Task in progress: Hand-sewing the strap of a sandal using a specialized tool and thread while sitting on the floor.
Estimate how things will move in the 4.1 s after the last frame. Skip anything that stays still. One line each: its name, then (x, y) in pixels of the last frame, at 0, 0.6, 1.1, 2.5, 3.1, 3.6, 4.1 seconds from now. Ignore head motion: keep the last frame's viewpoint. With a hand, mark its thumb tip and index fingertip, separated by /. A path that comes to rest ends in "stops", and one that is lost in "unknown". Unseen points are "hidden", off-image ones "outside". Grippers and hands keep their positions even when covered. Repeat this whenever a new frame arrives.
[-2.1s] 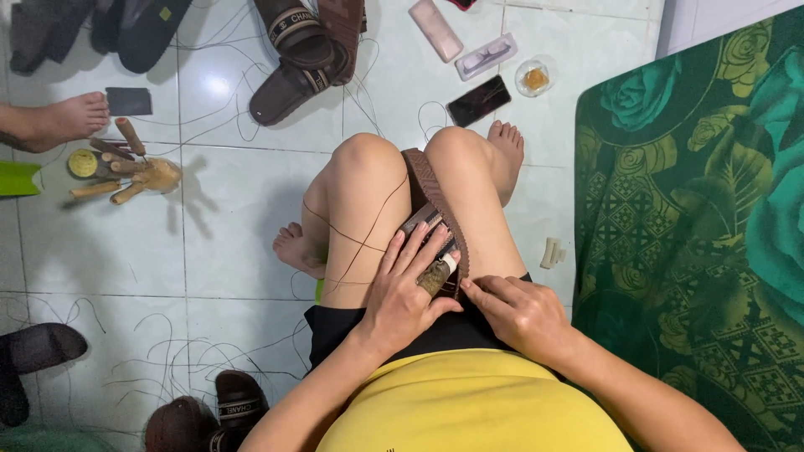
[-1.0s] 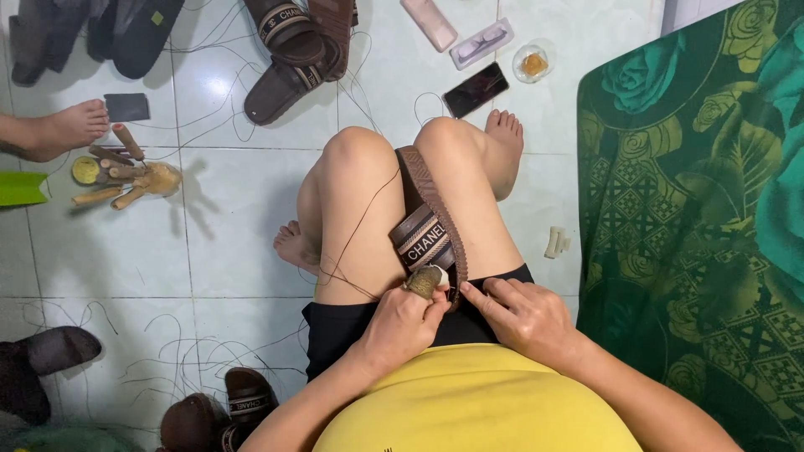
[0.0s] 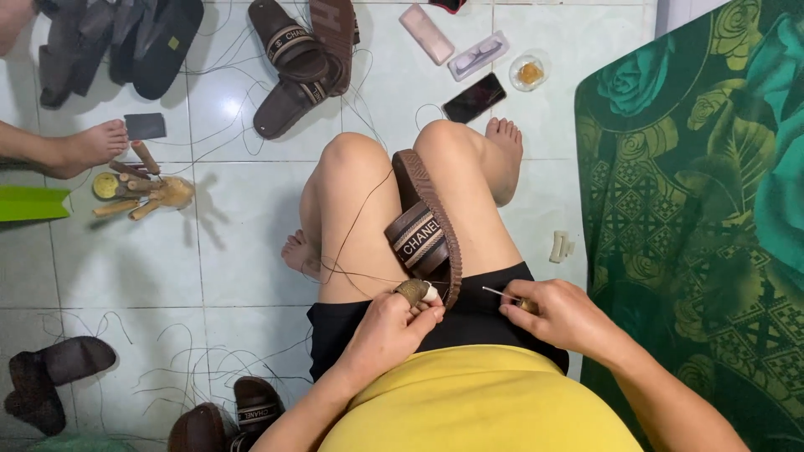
brown Chanel slide sandal: (427, 230) (428, 227) (428, 228) (428, 234) (440, 245) (429, 227) (432, 225)
wooden-handled sewing awl: (521, 301) (499, 299) (487, 303) (497, 296) (495, 289) (504, 285) hidden
dark sewing thread: (339, 270) (339, 268) (338, 270) (349, 290) (453, 224) (396, 280) (343, 256)
left hand: (438, 310)/(436, 312) (453, 290)/(454, 305) (453, 301)/(458, 303) (441, 300)/(437, 296) (444, 182)/(452, 193) (354, 269)/(363, 266) (469, 311)/(454, 253)
right hand: (504, 308)/(505, 310) (477, 295)/(474, 294) (471, 312)/(467, 295) (479, 301)/(474, 297) (471, 302)/(468, 300) (513, 296)/(492, 266) (495, 293)/(469, 280)

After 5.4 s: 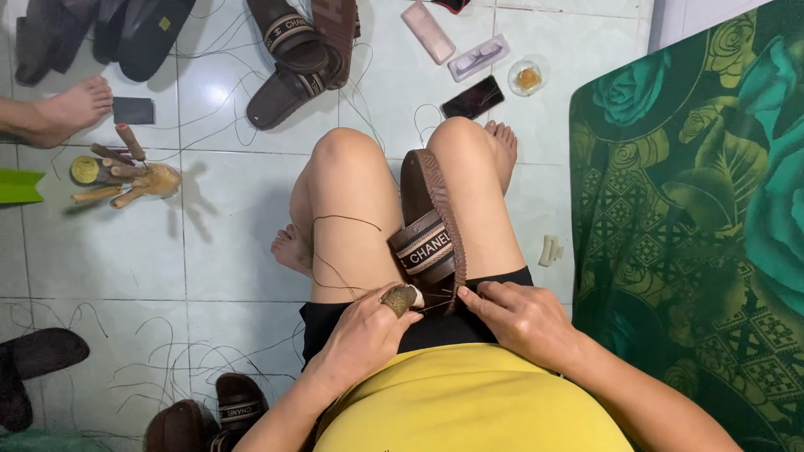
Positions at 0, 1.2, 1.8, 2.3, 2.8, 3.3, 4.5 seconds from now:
wooden-handled sewing awl: hidden (528, 304) (504, 315) (510, 300) (488, 322) (596, 279) (489, 290)
dark sewing thread: (332, 267) (325, 294) (339, 275) (331, 279) (332, 280) (333, 285) (350, 294)
left hand: (417, 315)/(415, 309) (441, 289)/(436, 279) (425, 316)/(416, 320) (447, 311)/(443, 321) (449, 308)/(444, 318) (429, 302)/(426, 319) (443, 322)/(437, 316)
right hand: (479, 304)/(462, 290) (546, 315)/(507, 290) (485, 322)/(488, 320) (483, 297)/(486, 300) (471, 333)/(471, 319) (573, 264)/(552, 257) (476, 297)/(476, 291)

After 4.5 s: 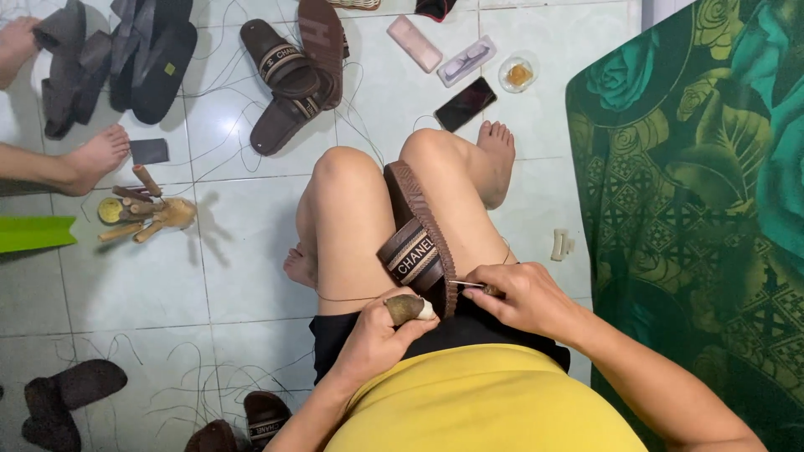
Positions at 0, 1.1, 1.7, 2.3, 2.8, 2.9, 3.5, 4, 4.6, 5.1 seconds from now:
brown Chanel slide sandal: (420, 241) (419, 228) (423, 232) (421, 225) (420, 232) stops
wooden-handled sewing awl: (485, 288) hidden hidden hidden (477, 288) (482, 284) (504, 289) (487, 278) (477, 282) (483, 287)
dark sewing thread: (345, 299) (351, 252) (329, 288) (335, 287) (336, 288) (333, 284) (350, 287) (343, 289) (347, 290) (350, 289)
left hand: (436, 321)/(430, 315) (420, 315)/(425, 315) (431, 302)/(416, 249) (460, 308)/(447, 250) (449, 309)/(432, 260) (432, 301)/(417, 277) (449, 311)/(435, 321) (418, 287)/(419, 283) (425, 291)/(424, 283) (434, 302)/(428, 288)
right hand: (471, 294)/(471, 288) (503, 293)/(480, 265) (488, 301)/(461, 280) (486, 290)/(460, 283) (475, 307)/(449, 288) (477, 313)/(447, 305) (455, 355)/(440, 347) (474, 295)/(466, 280) (488, 286)/(457, 282) (484, 294)/(457, 283)

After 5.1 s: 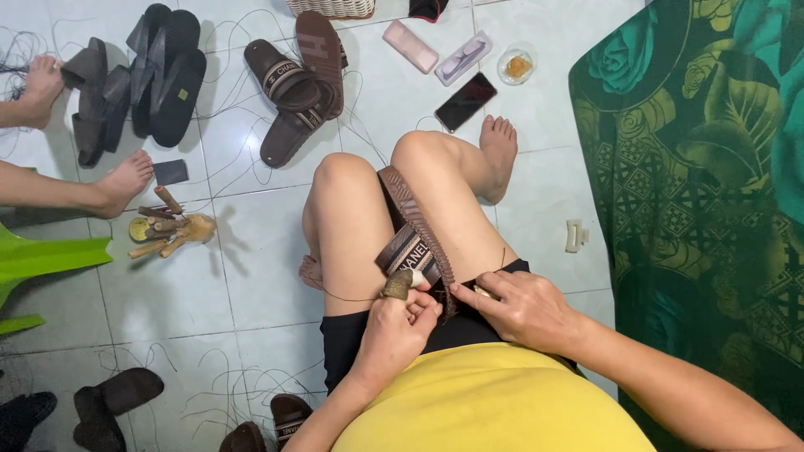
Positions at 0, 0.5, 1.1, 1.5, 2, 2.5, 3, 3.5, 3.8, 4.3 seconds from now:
brown Chanel slide sandal: (416, 241) (420, 246) (419, 245) (416, 244) (413, 243) (417, 246) (416, 254) (426, 270) (424, 259) (413, 237)
wooden-handled sewing awl: (482, 290) (536, 308) (516, 301) (512, 293) (482, 303) (694, 179) (483, 292) (497, 297) (493, 292) (530, 285)
dark sewing thread: (352, 299) (478, 300) (353, 301) (352, 242) (351, 240) (553, 238) (469, 236) (481, 238) (481, 234) (391, 291)
left hand: (435, 307)/(428, 294) (387, 287)/(379, 265) (416, 321)/(410, 312) (449, 317)/(446, 330) (437, 307)/(438, 336) (408, 300)/(412, 277) (426, 335)/(428, 332) (394, 173)/(398, 187) (384, 159)/(392, 169) (328, 314)/(335, 297)
right hand: (484, 297)/(455, 287) (560, 321)/(520, 294) (486, 309)/(489, 308) (480, 305)/(483, 308) (485, 316)/(475, 299) (708, 144)/(685, 131) (471, 295)/(471, 290) (480, 324)/(473, 322) (473, 315)/(467, 314) (531, 294)/(500, 274)

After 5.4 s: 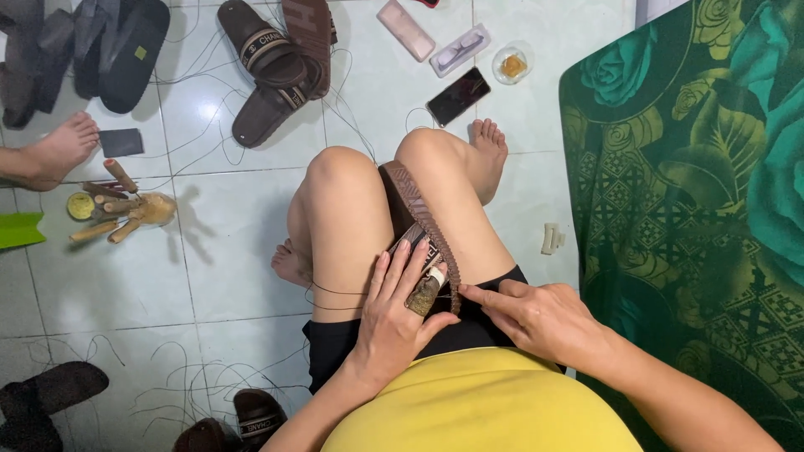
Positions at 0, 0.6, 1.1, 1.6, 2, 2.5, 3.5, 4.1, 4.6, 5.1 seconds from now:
wooden-handled sewing awl: hidden hidden (469, 296) (472, 292) (474, 289) (469, 290) (523, 316) (509, 304) (528, 290) (546, 277)
dark sewing thread: (337, 294) (334, 292) (333, 297) (334, 300) (338, 317) (337, 308) (338, 308) (343, 309) (579, 326) (384, 317)
left hand: (461, 315)/(444, 265) (460, 313)/(444, 257) (432, 312)/(435, 301) (414, 321)/(406, 323) (432, 346)/(435, 344) (423, 307)/(417, 308) (438, 303)/(428, 292) (452, 305)/(439, 296) (464, 318)/(442, 294) (317, 377)/(319, 366)
right hand: (489, 311)/(464, 286) (471, 295)/(453, 288) (468, 306)/(455, 299) (478, 305)/(450, 296) (475, 301)/(450, 293) (481, 294)/(449, 294) (536, 329)/(511, 306) (508, 310)/(507, 301) (746, 365)/(725, 376) (527, 286)/(521, 269)

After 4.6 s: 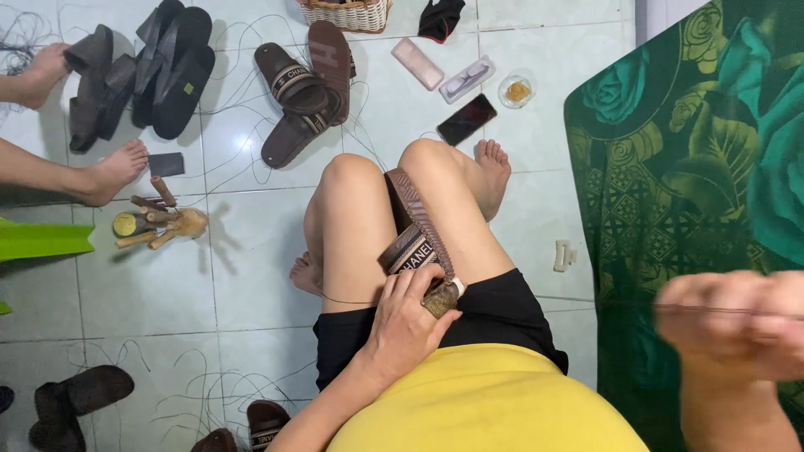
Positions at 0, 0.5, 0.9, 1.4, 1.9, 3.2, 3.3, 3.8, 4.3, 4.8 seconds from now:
brown Chanel slide sandal: (418, 239) (419, 246) (410, 243) (402, 245) (401, 246) (404, 249) (406, 250) (411, 249) (411, 251) (396, 255)
wooden-handled sewing awl: (521, 285) (538, 273) (477, 289) (464, 283) hidden hidden hidden hidden hidden hidden
dark sewing thread: (559, 299) (386, 311) (330, 302) (332, 303) (334, 302) (335, 306) (338, 306) (342, 306) (342, 308) (380, 322)
left hand: (460, 312)/(439, 287) (321, 369)/(323, 360) (410, 305)/(382, 282) (436, 312)/(405, 297) (422, 317)/(402, 326) (426, 321)/(395, 335) (429, 323)/(396, 336) (434, 322)/(407, 335) (426, 328)/(405, 320) (371, 337)/(375, 340)
right hand: (710, 323)/(688, 331) (520, 282)/(515, 267) (454, 310)/(450, 282) (441, 288)/(429, 273) (451, 304)/(426, 282) (454, 300)/(421, 286) (450, 299)/(420, 287) (437, 301)/(412, 289) (430, 306)/(416, 289) (431, 304)/(416, 292)

